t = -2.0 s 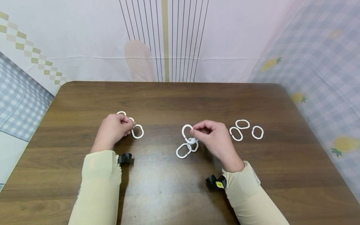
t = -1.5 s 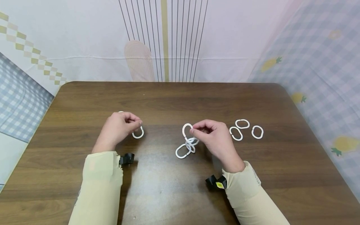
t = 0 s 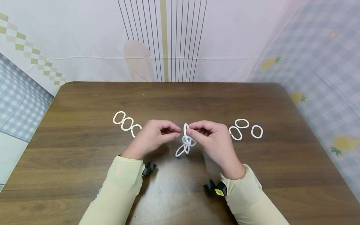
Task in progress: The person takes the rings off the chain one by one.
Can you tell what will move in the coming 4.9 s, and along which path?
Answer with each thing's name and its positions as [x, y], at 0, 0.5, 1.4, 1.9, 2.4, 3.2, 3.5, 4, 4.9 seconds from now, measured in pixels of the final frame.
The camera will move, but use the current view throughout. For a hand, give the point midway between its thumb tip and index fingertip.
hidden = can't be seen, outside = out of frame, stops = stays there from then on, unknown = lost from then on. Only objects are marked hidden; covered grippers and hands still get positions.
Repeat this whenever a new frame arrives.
white plastic ring: [186, 131] [186, 131] [187, 125] [187, 125] [188, 123] [189, 126] stops
white plastic ring: [189, 141] [189, 141] [187, 137] [187, 136] [188, 136] [183, 132] [182, 131] stops
white plastic ring: [187, 146] [187, 146] [187, 143] [187, 143] [188, 145] [183, 141] [182, 139] stops
white plastic ring: [181, 150] [184, 151] [184, 151] [183, 149] [186, 147] [181, 146] stops
left hand: [182, 135] [182, 137] [186, 144] [186, 142] [185, 139] [180, 135] [177, 134] stops
right hand: [189, 129] [189, 129] [194, 125] [194, 125] [194, 125] [196, 125] stops

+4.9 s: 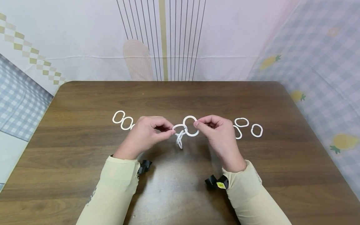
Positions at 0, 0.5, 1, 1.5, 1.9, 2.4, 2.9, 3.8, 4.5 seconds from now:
white plastic ring: [191, 126] [197, 122] [208, 118] [214, 118] [218, 118] [225, 119] stops
right hand: [198, 123] [203, 119] [213, 116] [219, 116] [223, 116] [230, 116] [230, 114] [206, 118] [186, 130]

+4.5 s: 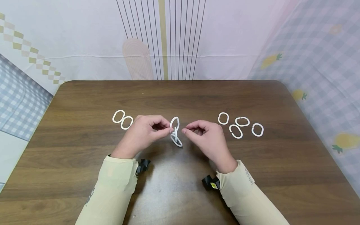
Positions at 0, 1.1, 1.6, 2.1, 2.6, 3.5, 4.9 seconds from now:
white plastic ring: [175, 134] [176, 133] [178, 131] [178, 130] [179, 129] [182, 128] [183, 127]
white plastic ring: [177, 141] [176, 141] [177, 138] [176, 138] [178, 136] [179, 133] [180, 133]

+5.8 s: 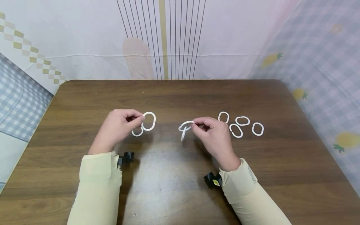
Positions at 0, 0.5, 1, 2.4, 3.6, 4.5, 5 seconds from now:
white plastic ring: [148, 121] [132, 122] [115, 130] [112, 134] stops
left hand: [145, 120] [130, 121] [113, 129] [130, 117] [164, 125] [176, 130] [175, 130]

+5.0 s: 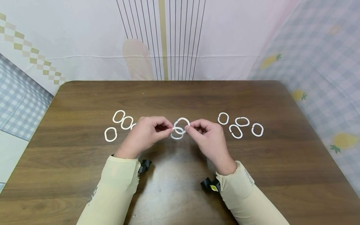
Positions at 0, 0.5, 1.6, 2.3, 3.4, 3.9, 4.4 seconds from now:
white plastic ring: [182, 126] [183, 128] [182, 133] [182, 132] [190, 128] [197, 127] [207, 125]
white plastic ring: [177, 133] [176, 132] [173, 129] [172, 129] stops
left hand: [174, 131] [172, 130] [169, 128] [168, 127] [166, 127] stops
right hand: [188, 128] [188, 128] [188, 131] [189, 131] [195, 128] [203, 126] [213, 124]

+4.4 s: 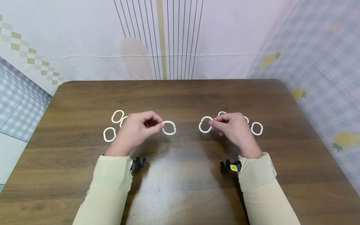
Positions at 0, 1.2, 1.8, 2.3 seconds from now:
white plastic ring: [206, 124] [221, 130] stops
right hand: [212, 124] [227, 131] [229, 131] [221, 123]

